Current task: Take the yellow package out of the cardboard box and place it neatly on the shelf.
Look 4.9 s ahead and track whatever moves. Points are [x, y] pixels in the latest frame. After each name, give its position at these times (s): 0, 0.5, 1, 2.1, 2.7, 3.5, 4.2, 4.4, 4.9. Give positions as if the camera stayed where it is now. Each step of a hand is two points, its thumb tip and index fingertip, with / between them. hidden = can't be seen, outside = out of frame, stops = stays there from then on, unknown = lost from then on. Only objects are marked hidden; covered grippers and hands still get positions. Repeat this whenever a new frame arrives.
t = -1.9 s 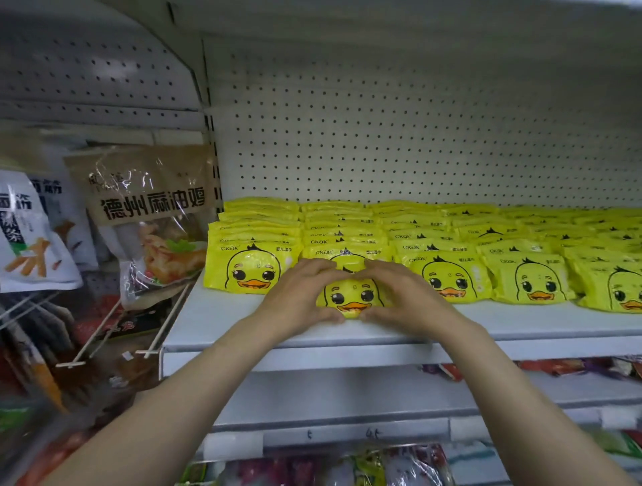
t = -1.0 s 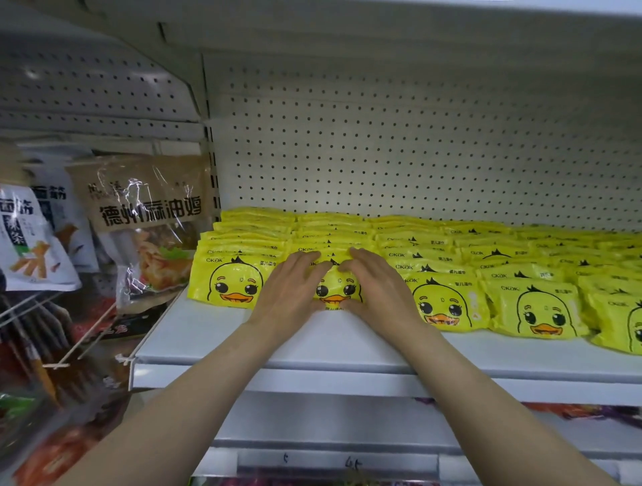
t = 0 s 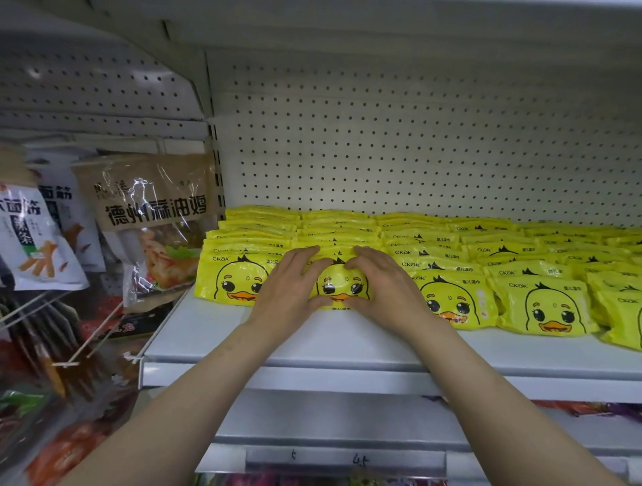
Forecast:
yellow duck wipes pack: [450, 301] [450, 301] [450, 301] [438, 300] [429, 276] [430, 277] [422, 276] stops
yellow duck wipes pack: [547, 307] [547, 307] [547, 307] [547, 307] [547, 307] [547, 307] [521, 304] [537, 308] [530, 302]
left hand: [329, 302]/[325, 262] [250, 308]/[248, 263] [245, 304]/[243, 261] [437, 323]/[433, 283] [421, 305]/[420, 262] [418, 297]/[420, 259] [515, 310]/[506, 266] [546, 333]/[543, 288] [530, 335]/[527, 293]
right hand: [346, 300]/[347, 265] [265, 305]/[264, 268] [268, 300]/[267, 264] [457, 325]/[451, 291] [440, 298]/[440, 268] [434, 290]/[436, 260] [514, 298]/[510, 254] [555, 319]/[542, 271] [547, 325]/[532, 282]

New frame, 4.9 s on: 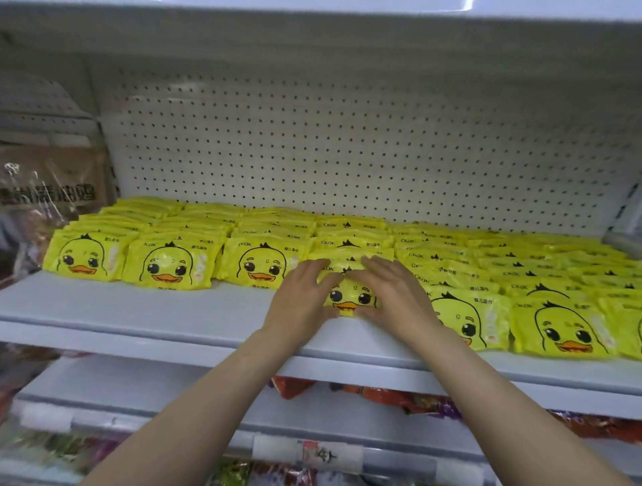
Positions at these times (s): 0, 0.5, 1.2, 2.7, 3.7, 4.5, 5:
yellow duck wipes pack: [350, 293] [352, 275] [349, 275] stops
yellow duck wipes pack: [463, 320] [463, 320] [463, 320] [445, 321] [444, 299] [437, 282] [439, 282]
left hand: [335, 322]/[337, 282] [337, 300]/[337, 263] [345, 291]/[340, 259] [432, 328]/[430, 283] [441, 322]/[435, 275] [424, 307]/[426, 266] [416, 305]/[429, 266]
right hand: [354, 313]/[347, 272] [357, 295]/[354, 260] [352, 286]/[358, 258] [438, 309]/[441, 275] [455, 321]/[454, 278] [450, 299]/[446, 262] [450, 302]/[455, 266]

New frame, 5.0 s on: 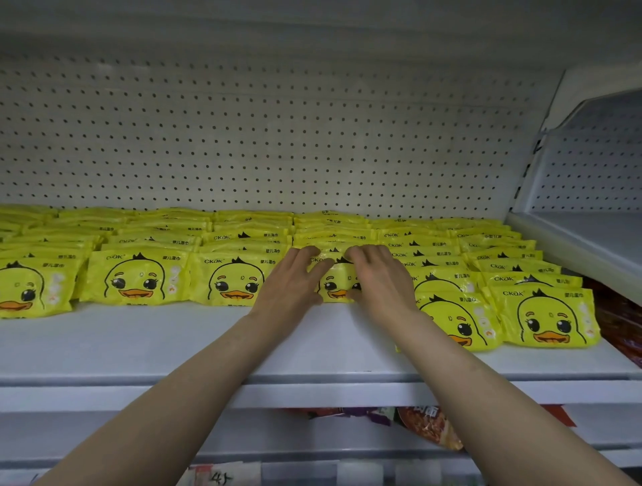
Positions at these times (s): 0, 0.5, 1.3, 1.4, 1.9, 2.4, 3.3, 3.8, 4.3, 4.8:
yellow duck wipes pack: [453, 322] [453, 322] [436, 320] [440, 321] [435, 317] [426, 285] [421, 281] [422, 276] stops
left hand: [313, 307]/[323, 264] [329, 297]/[323, 265] [418, 316]/[408, 271] [440, 336]/[428, 289] [436, 351]/[430, 303] [423, 315]/[420, 266] [415, 304]/[417, 263] [362, 313]/[360, 277] [378, 312]/[366, 273] [380, 312]/[361, 271]
right hand: [349, 299]/[352, 261] [337, 295]/[345, 255] [420, 300]/[419, 266] [436, 315]/[432, 277] [454, 340]/[443, 302] [439, 309]/[435, 270] [433, 295]/[428, 260] [413, 298]/[412, 281] [411, 300]/[408, 270] [405, 300]/[405, 268]

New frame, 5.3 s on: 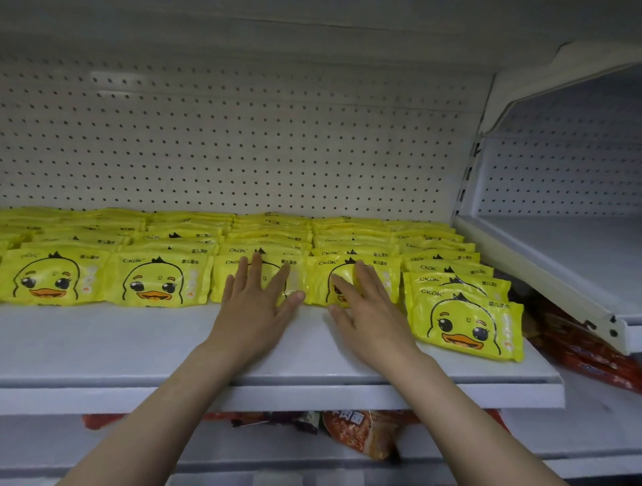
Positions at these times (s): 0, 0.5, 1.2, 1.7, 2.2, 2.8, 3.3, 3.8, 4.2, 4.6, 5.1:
yellow duck wipes pack: [466, 325] [462, 322] [450, 296] [444, 290] [445, 288] [446, 289] [446, 291] [441, 283] stops
left hand: [303, 292]/[289, 260] [458, 346]/[464, 293] [448, 322]/[433, 261] [460, 311]/[428, 251] [452, 312]/[432, 244] [454, 313]/[424, 239] [425, 314]/[444, 276] [420, 301]/[441, 266] [440, 298]/[435, 262] [435, 296]/[434, 261] [425, 311]/[436, 264]
right hand: [332, 301]/[334, 270] [467, 341]/[465, 299] [460, 307]/[469, 259] [446, 290]/[471, 241] [458, 245]/[471, 226] [466, 251]/[469, 232] [457, 311]/[454, 289] [451, 298]/[450, 274] [447, 292]/[451, 263] [444, 288]/[448, 261] [442, 295]/[450, 263]

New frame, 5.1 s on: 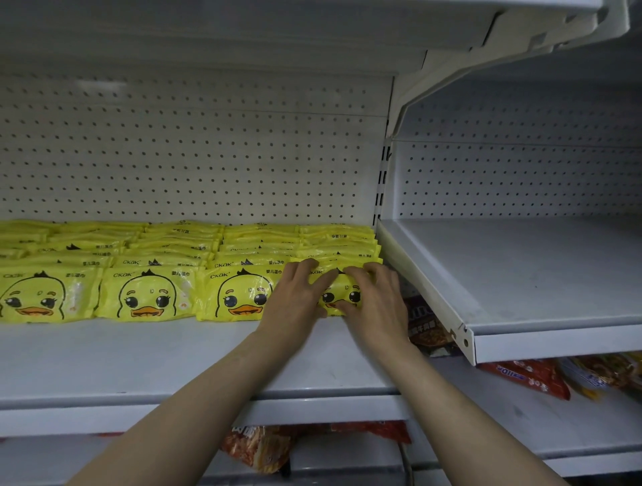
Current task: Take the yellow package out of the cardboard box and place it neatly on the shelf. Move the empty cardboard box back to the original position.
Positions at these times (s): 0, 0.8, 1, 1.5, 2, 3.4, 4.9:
left hand: [321, 319]/[331, 272] [227, 320]/[233, 274] [227, 315]/[235, 270] [209, 306]/[209, 256] [24, 369]/outside unknown
right hand: [338, 303]/[347, 270] [250, 310]/[258, 271] [252, 308]/[259, 269] [245, 300]/[252, 262] [108, 327]/[121, 277] unknown

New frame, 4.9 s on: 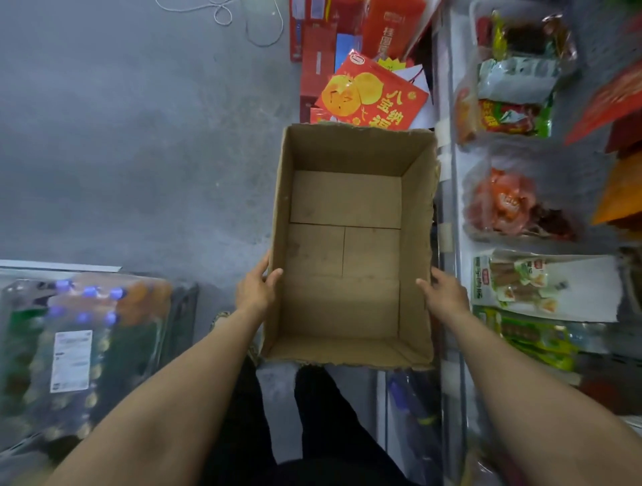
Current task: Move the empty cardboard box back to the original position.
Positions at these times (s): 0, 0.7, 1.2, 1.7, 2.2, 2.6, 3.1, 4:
open cardboard box: [353, 248] [212, 166] [121, 10] outside outside outside outside outside
left hand: [279, 268]/[273, 254] [88, 175]/[81, 165] outside outside outside outside outside outside
right hand: [419, 280]/[421, 272] [266, 170]/[278, 164] outside outside outside outside outside outside

